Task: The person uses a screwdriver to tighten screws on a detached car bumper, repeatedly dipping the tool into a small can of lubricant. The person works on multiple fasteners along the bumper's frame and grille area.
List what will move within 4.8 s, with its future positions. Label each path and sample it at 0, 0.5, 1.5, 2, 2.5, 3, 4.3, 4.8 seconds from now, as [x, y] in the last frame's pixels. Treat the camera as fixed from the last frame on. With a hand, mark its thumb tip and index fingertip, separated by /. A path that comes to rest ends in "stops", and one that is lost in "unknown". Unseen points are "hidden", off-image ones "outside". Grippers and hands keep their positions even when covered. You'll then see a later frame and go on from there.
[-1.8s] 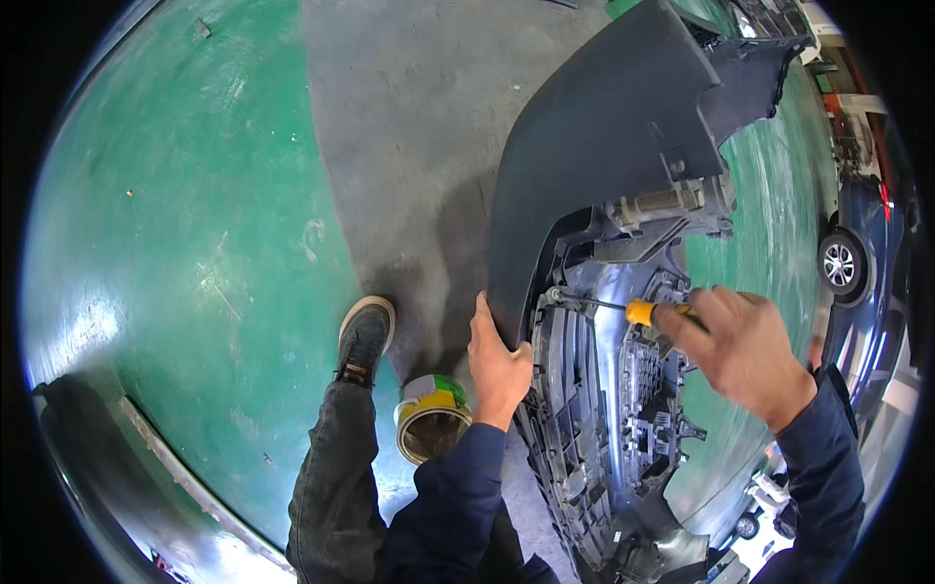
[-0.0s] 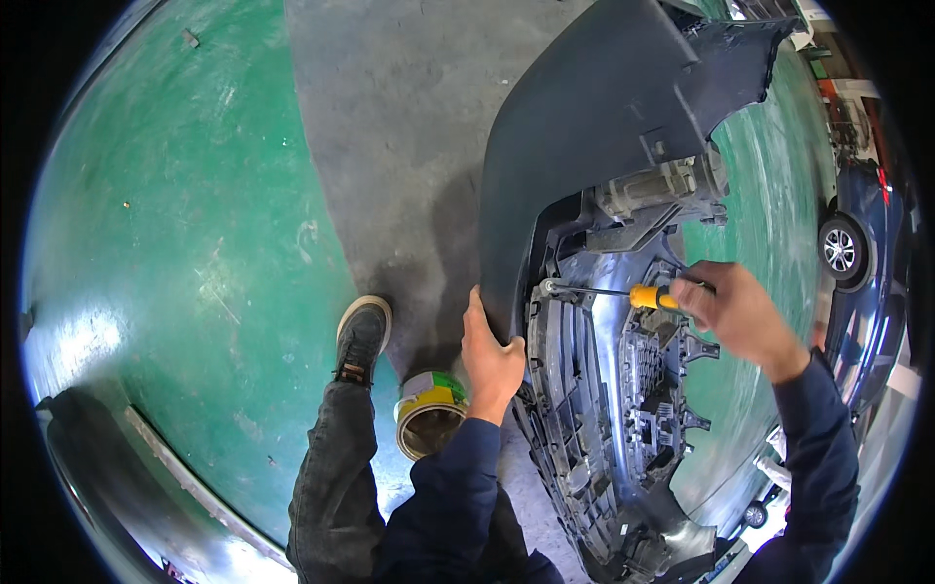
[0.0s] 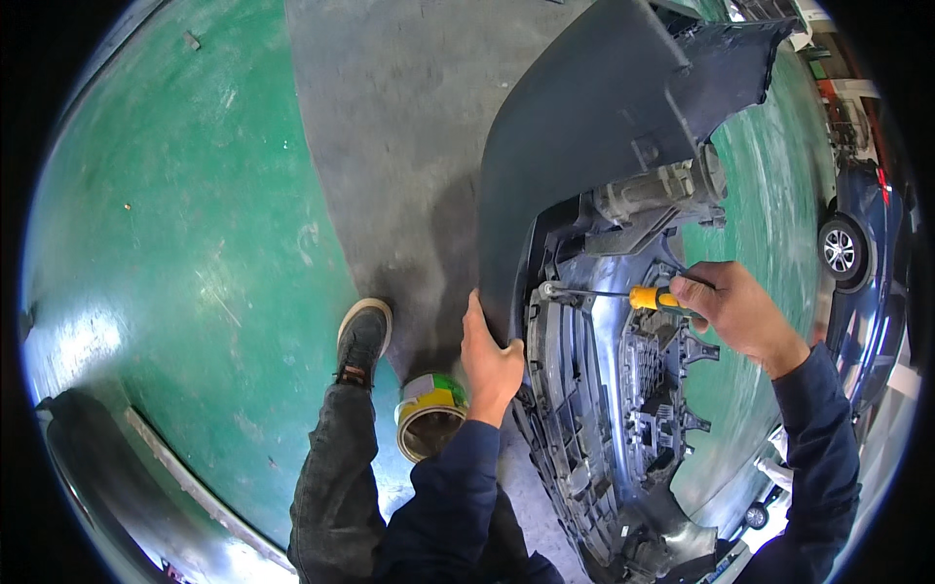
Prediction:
yellow and green screwdriver: [643, 298] [640, 295] [646, 304] [649, 505] [542, 527] [543, 523] [545, 520] [565, 538]
left hand: [511, 337]/[471, 289] [512, 338]/[471, 290] [515, 338]/[478, 291] [476, 363]/[458, 340] [436, 429]/[432, 425] [433, 415]/[425, 408] [442, 410]/[437, 408] [510, 495]/[510, 486]
right hand: [666, 307]/[668, 281] [670, 293]/[668, 275] [669, 320]/[682, 305] [661, 533]/[663, 499] [548, 543]/[557, 528] [548, 540]/[556, 525] [549, 536]/[558, 522] [566, 555]/[577, 541]

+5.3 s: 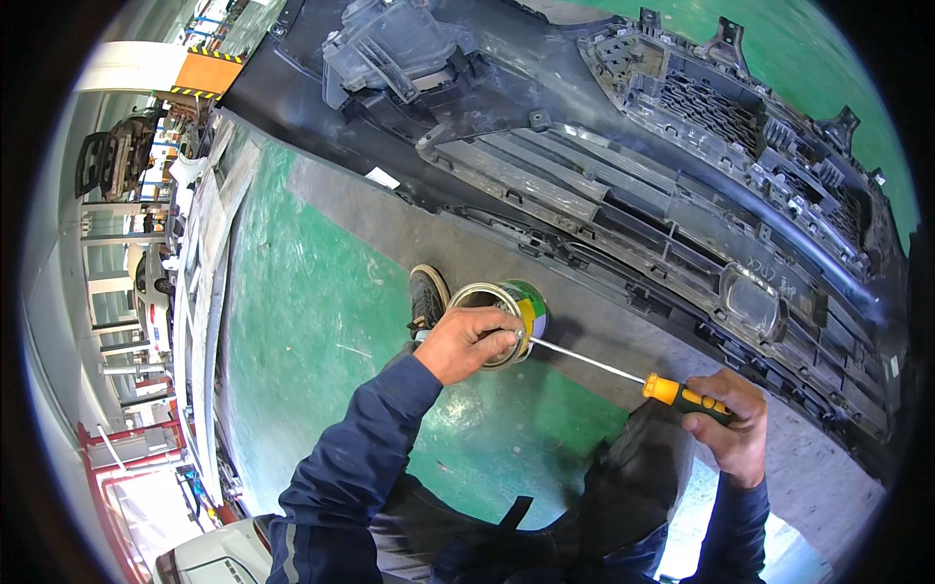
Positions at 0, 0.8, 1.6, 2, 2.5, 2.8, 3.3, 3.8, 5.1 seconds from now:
yellow and green screwdriver: [659, 387] [692, 386] [763, 343] [740, 181] [604, 34] [530, 32] [509, 41] [452, 31] [464, 47]
small silver screw: [524, 337] [550, 341] [586, 310] [555, 206] [517, 77] [484, 64] [477, 68] [439, 49] [448, 70]
left hand: [514, 339]/[520, 329] [544, 347]/[547, 336] [574, 321]/[580, 305] [545, 219]/[546, 204] [524, 151]/[525, 119] [540, 154]/[538, 119] [538, 155]/[537, 123] [540, 157]/[535, 124] [532, 135]/[533, 127]
right hand: [680, 427]/[692, 388] [715, 416]/[721, 381] [816, 366]/[827, 303] [788, 152]/[801, 130] [618, 6]/outside [540, 18]/outside [519, 34]/[521, 6] [456, 28]/[454, 8] [466, 34]/[480, 26]

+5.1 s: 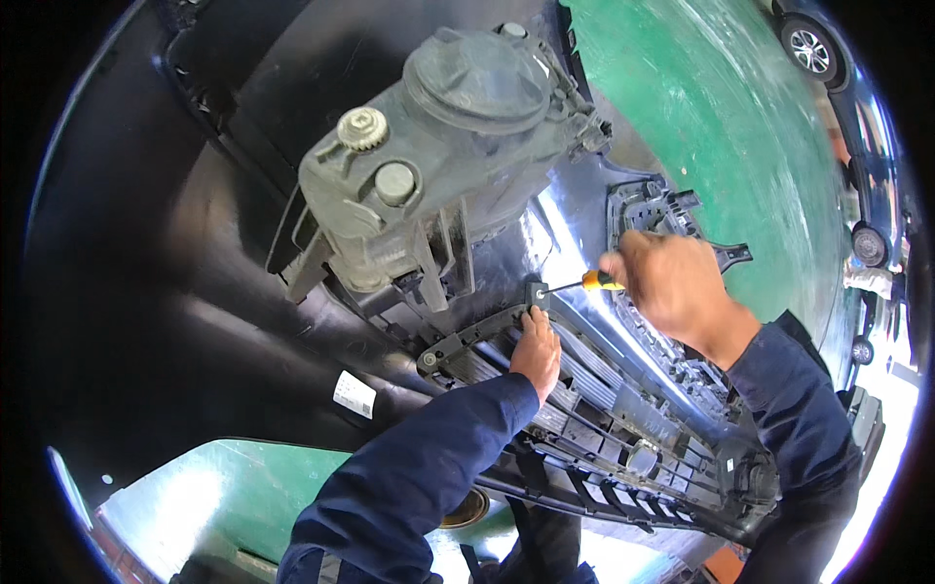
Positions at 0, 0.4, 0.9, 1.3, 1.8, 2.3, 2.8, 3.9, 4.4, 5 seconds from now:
right hand: [617, 275]/[637, 263] [606, 272]/[632, 270] [608, 275]/[619, 259] [606, 284]/[617, 266] [609, 305]/[602, 271] [605, 322]/[597, 282] [608, 276]/[627, 269] [612, 306]/[610, 273] [611, 315]/[623, 286] [607, 285]/[623, 277]

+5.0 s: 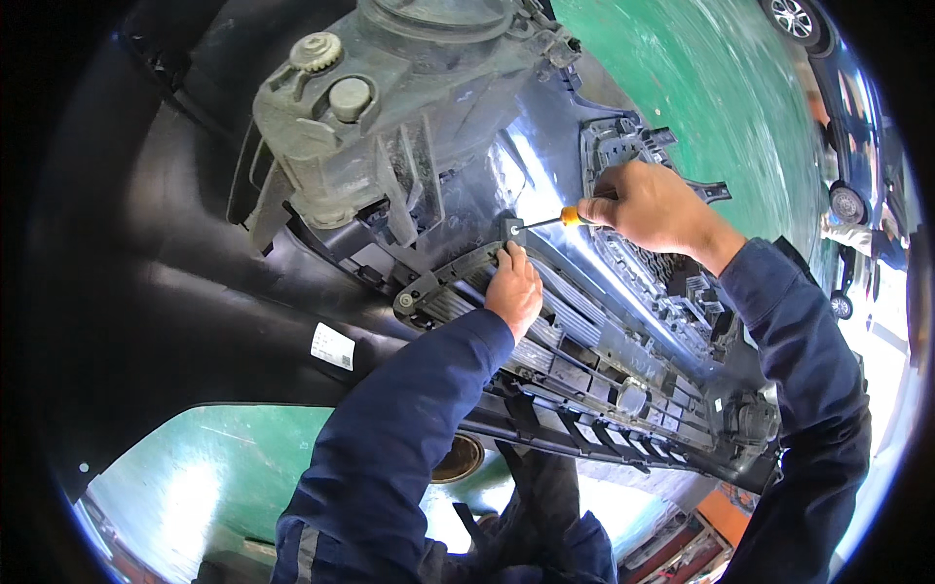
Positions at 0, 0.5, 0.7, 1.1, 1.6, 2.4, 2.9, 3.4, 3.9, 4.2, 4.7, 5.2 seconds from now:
yellow and green screwdriver: [570, 216] [572, 220] [578, 217] [579, 216] [736, 354] [574, 498] [575, 487] [581, 480] [583, 479] [588, 476] [586, 486] [579, 488]
left hand: [533, 288]/[525, 263] [534, 285]/[527, 265] [526, 291]/[530, 259] [524, 296]/[532, 260] [574, 302]/[587, 261] [440, 499]/[437, 488] [447, 451]/[443, 448] [439, 434]/[433, 431] [445, 437]/[440, 434] [450, 430]/[444, 428] [469, 492]/[471, 487] [469, 470]/[461, 470]
right hand: [587, 212]/[603, 204] [588, 208]/[604, 203] [598, 223]/[608, 203] [600, 209]/[622, 196] [759, 392]/[732, 377] [585, 508]/[590, 498] [581, 496]/[585, 486] [588, 488]/[591, 477] [589, 489]/[592, 477] [593, 486]/[596, 474] [591, 494]/[594, 482] [588, 496]/[589, 486]

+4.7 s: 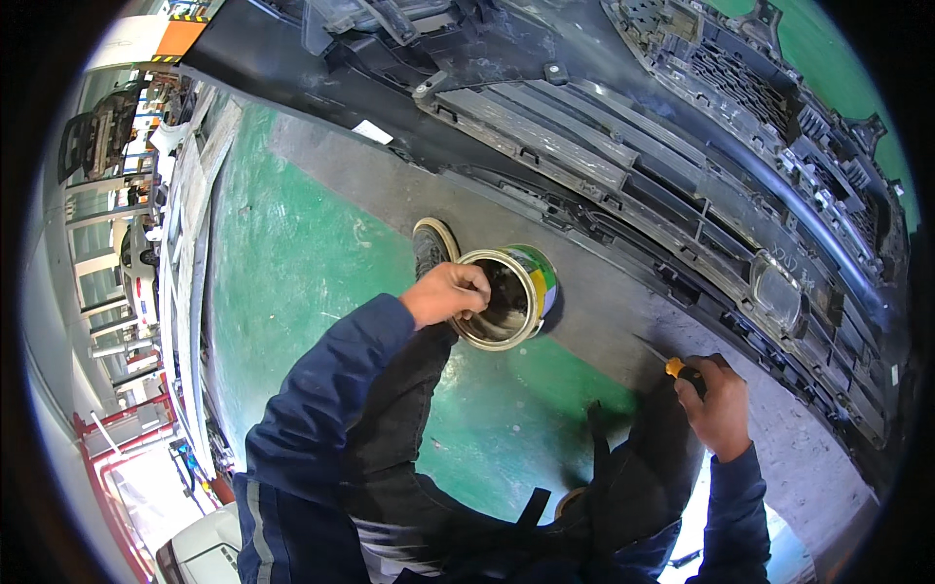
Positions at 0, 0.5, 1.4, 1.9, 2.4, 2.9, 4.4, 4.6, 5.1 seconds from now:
yellow and green screwdriver: [675, 366] [664, 371] [678, 375] [674, 365] [690, 366] [802, 484] [824, 478] [849, 469] [891, 355]
small silver screw: hidden hidden hidden hidden hidden [615, 509] [788, 356] [822, 335] [824, 253]
left hand: [479, 304]/[484, 300] [501, 296]/[495, 303] [495, 285]/[491, 279] [502, 278]/[502, 280] [505, 293]/[500, 280] [633, 503]/[606, 475] [795, 343]/[790, 347] [828, 324]/[822, 330] [824, 241]/[821, 248]
right hand: [683, 386]/[690, 364] [677, 388]/[682, 372] [685, 394]/[694, 375] [687, 377]/[693, 361] [688, 379]/[698, 363] [803, 509]/[813, 482] [816, 519]/[833, 493] [839, 515]/[859, 488] [895, 397]/[902, 383]

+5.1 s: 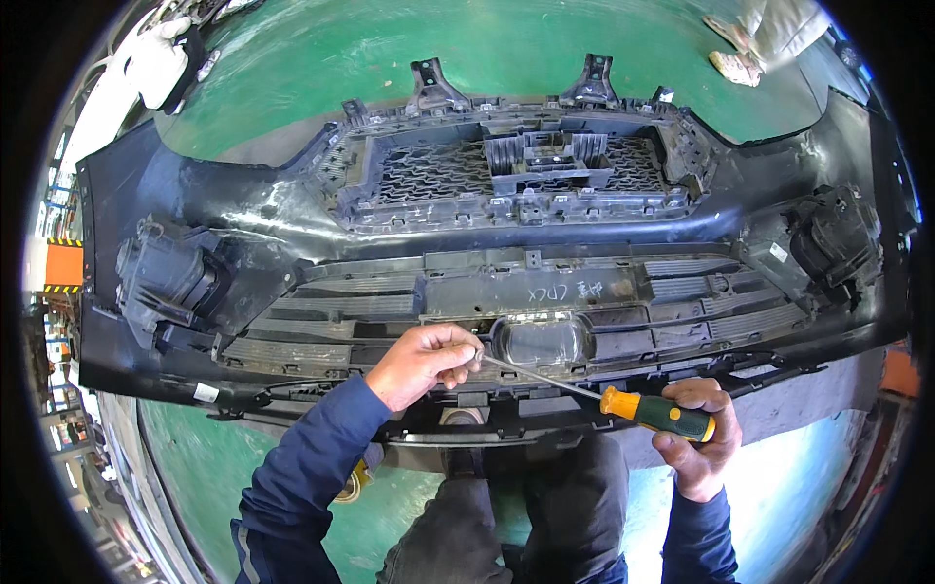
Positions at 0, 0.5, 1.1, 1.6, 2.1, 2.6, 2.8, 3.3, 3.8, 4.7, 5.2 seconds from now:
yellow and green screwdriver: [619, 403] [605, 275] [563, 254] [678, 281] hidden hidden hidden hidden hidden [664, 505] [667, 524]
small silver screw: [479, 356] [532, 284] [530, 282] [514, 259] [674, 500] hidden hidden hidden hidden outside hidden
left hand: [469, 350]/[478, 351] [530, 282]/[533, 281] [526, 276]/[529, 276] [509, 262]/[514, 262] [644, 517]/[660, 488] outside outside outside outside outside [604, 507]/[600, 512]
right hand: [651, 445]/[682, 403] [631, 333]/[645, 297] [591, 319]/[599, 280] [698, 360]/[729, 318] [842, 512]/[844, 485] [709, 518]/[722, 511] [688, 513]/[700, 498] [673, 492]/[679, 477] [670, 499]/[679, 484] [652, 521]/[669, 493] [722, 485]/[728, 465]

